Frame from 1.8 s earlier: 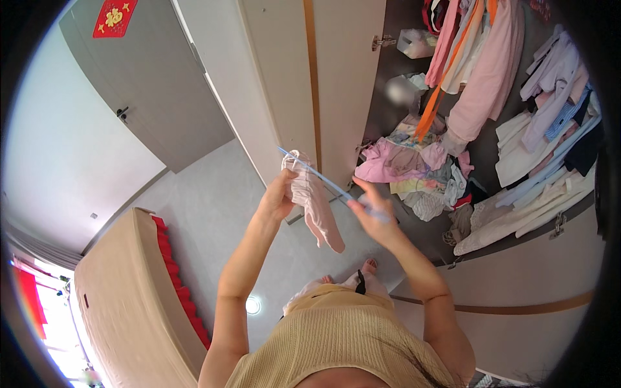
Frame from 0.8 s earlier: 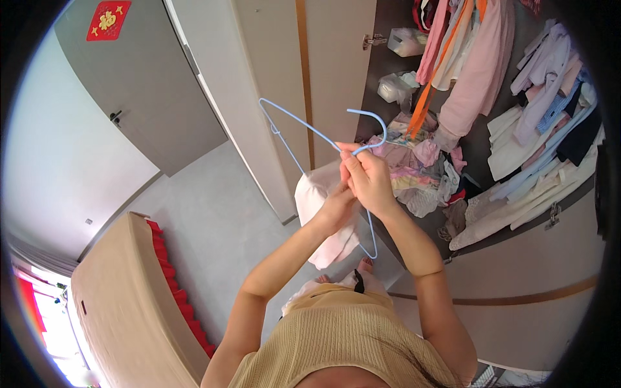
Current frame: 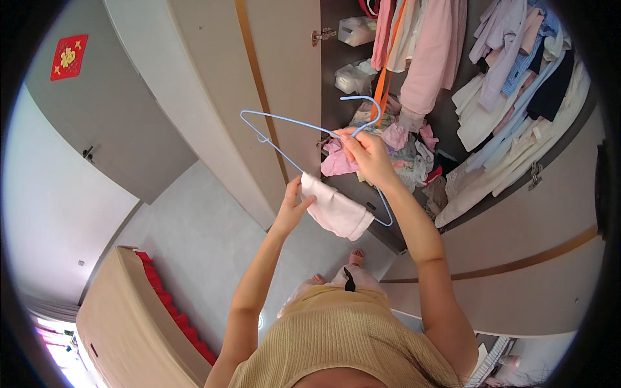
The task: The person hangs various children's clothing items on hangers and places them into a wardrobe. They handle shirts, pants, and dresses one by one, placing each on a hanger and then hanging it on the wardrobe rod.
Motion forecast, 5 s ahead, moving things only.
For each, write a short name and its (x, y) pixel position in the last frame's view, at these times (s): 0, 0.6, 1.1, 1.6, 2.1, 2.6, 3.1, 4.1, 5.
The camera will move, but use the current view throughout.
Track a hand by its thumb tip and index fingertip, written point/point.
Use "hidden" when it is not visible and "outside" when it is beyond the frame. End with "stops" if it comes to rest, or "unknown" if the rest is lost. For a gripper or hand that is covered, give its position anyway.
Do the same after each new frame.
blue hanger: (330, 155) (365, 153) (436, 159) (459, 152) (461, 160) (453, 158) (446, 152) (322, 200) (309, 153)
pale pink pants: (336, 209) (363, 208) (427, 203) (445, 172) (442, 172) (438, 183) (431, 193) (313, 242) (362, 210)
pink shorts: (428, 137) (428, 137) (428, 137) (428, 137) (417, 140) (420, 153) (411, 134) (247, 203) (293, 210)
left hand: (313, 196)/(308, 181) (350, 180)/(349, 183) (390, 173)/(392, 173) (426, 151)/(423, 140) (414, 148)/(413, 143) (404, 161)/(402, 156) (389, 110)/(384, 113) (188, 161)/(185, 179) (247, 188)/(251, 187)
right hand: (344, 137)/(335, 136) (382, 146)/(373, 142) (448, 163)/(443, 161) (465, 160)/(464, 158) (468, 168)/(467, 166) (459, 165)/(458, 164) (453, 165)/(451, 164) (291, 212)/(292, 198) (317, 165)/(327, 162)

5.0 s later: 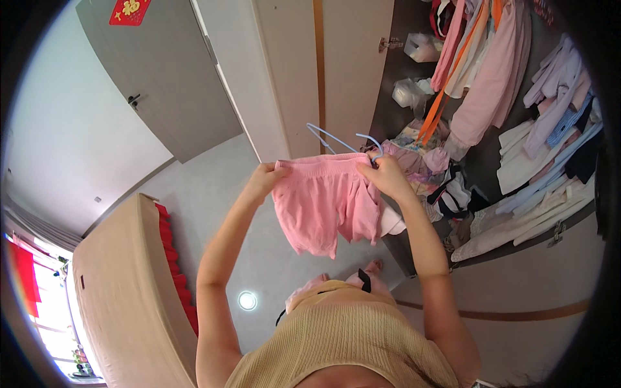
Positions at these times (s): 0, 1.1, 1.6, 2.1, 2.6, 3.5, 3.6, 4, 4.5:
blue hanger: (354, 152) (352, 181) (333, 198) (366, 189) (376, 183) (377, 194) (388, 194) (461, 208) (550, 115)
pale pink pants: (390, 220) (359, 226) (337, 229) (379, 246) (392, 235) (390, 247) (392, 251) (411, 265) (494, 191)
pink shorts: (325, 202) (288, 195) (307, 177) (326, 221) (340, 210) (324, 205) (331, 206) (408, 180) (506, 111)
left hand: (287, 169)/(290, 169) (270, 186)/(278, 171) (299, 174)/(307, 158) (299, 179)/(302, 178) (320, 185)/(317, 185) (345, 214)/(344, 202) (359, 215)/(364, 198) (430, 252)/(440, 248) (471, 194)/(485, 185)
right hand: (360, 166)/(369, 165) (365, 185)/(359, 179) (342, 215)/(334, 198) (377, 193)/(373, 188) (393, 184)/(388, 181) (387, 198)/(383, 195) (396, 200)/(392, 195) (465, 199)/(461, 191) (556, 83)/(550, 92)

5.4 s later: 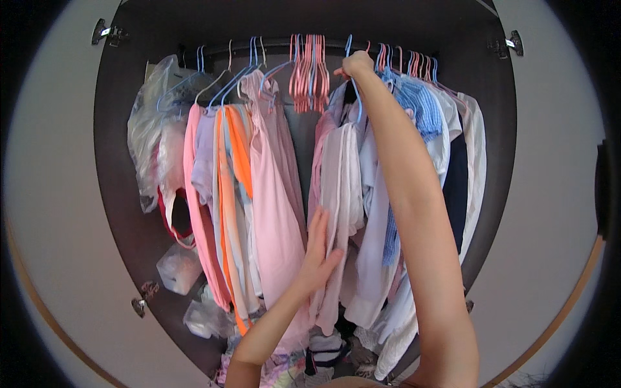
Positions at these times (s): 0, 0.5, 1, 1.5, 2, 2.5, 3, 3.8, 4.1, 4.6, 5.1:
blue hanger: (352, 82) (349, 75) (354, 65) (359, 53) (359, 53) hidden hidden hidden hidden hidden hidden
pale pink pants: (337, 213) (329, 175) (345, 188) (343, 186) (346, 192) (332, 249) stops
pink shorts: (319, 170) (311, 152) (320, 187) stops
pink hanger: (325, 73) (325, 73) (325, 73) (335, 70) (351, 99) (339, 332) (339, 375) (345, 338) (338, 335) outside outside
white, navy and red polo shirt: (327, 351) (327, 351) (327, 351) (327, 351) (327, 351) (327, 351) (327, 351) (321, 341) (338, 377) outside outside
left hand: (343, 249)/(325, 211) (323, 222)/(324, 189) (337, 234)/(349, 217) (334, 239)/(340, 218) (344, 269)/(343, 253) (335, 384)/(339, 377) outside outside outside outside outside
right hand: (346, 63)/(342, 73) (345, 55)/(346, 57) (340, 57)/(340, 62) (330, 58)/(328, 61) (340, 82)/(340, 85) (349, 335)/(346, 322) (324, 375)/(324, 369) (338, 350)/(341, 348) (354, 359)/(355, 356) outside outside

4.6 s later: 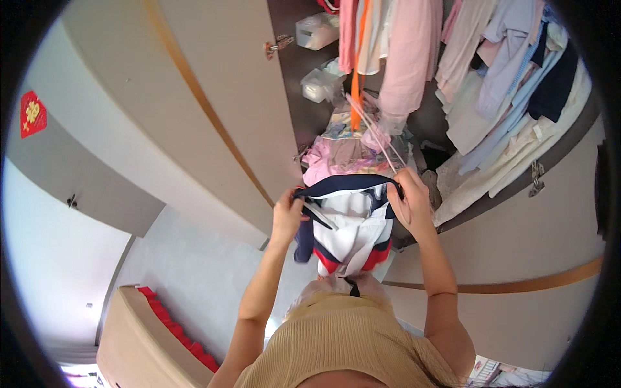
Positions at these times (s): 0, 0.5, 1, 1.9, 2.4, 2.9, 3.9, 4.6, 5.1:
pink hanger: (383, 147) (369, 184) (322, 222) (337, 189) (357, 155) (348, 151) (366, 158) (525, 56) hidden
white, navy and red polo shirt: (347, 221) (284, 204) (263, 219) (301, 161) (331, 149) (339, 199) (368, 205) (492, 184) (486, 44)
left hand: (300, 196)/(304, 194) (266, 176)/(262, 171) (242, 178)/(233, 179) (303, 191)/(297, 169) (358, 228)/(361, 218) (316, 206)/(316, 198) (328, 151)/(325, 144) (482, 98)/(468, 52) (469, 77)/(466, 53)
right hand: (391, 185)/(399, 184) (382, 199)/(375, 182) (337, 218)/(328, 214) (335, 168)/(336, 178) (350, 112)/(351, 128) (340, 147)/(346, 153) (416, 180)/(415, 152) (589, 184)/(583, 186) unknown

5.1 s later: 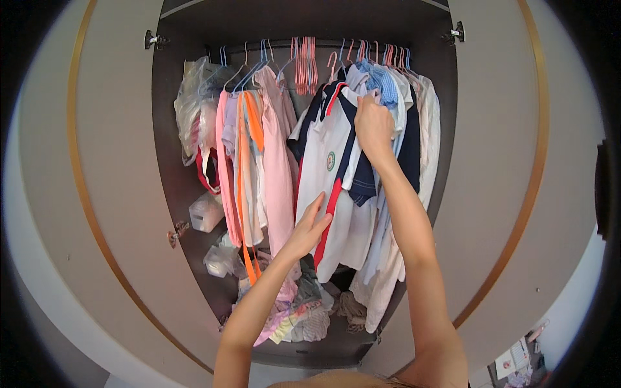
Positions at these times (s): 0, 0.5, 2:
pink hanger: (333, 78) (329, 47) (333, 51)
white, navy and red polo shirt: (335, 179) (328, 140) (318, 146)
left hand: (329, 217)/(322, 195) (321, 195)/(315, 176) (290, 216)/(292, 205)
right hand: (358, 98)/(365, 108) (344, 58)/(346, 59) (319, 69)/(318, 75)

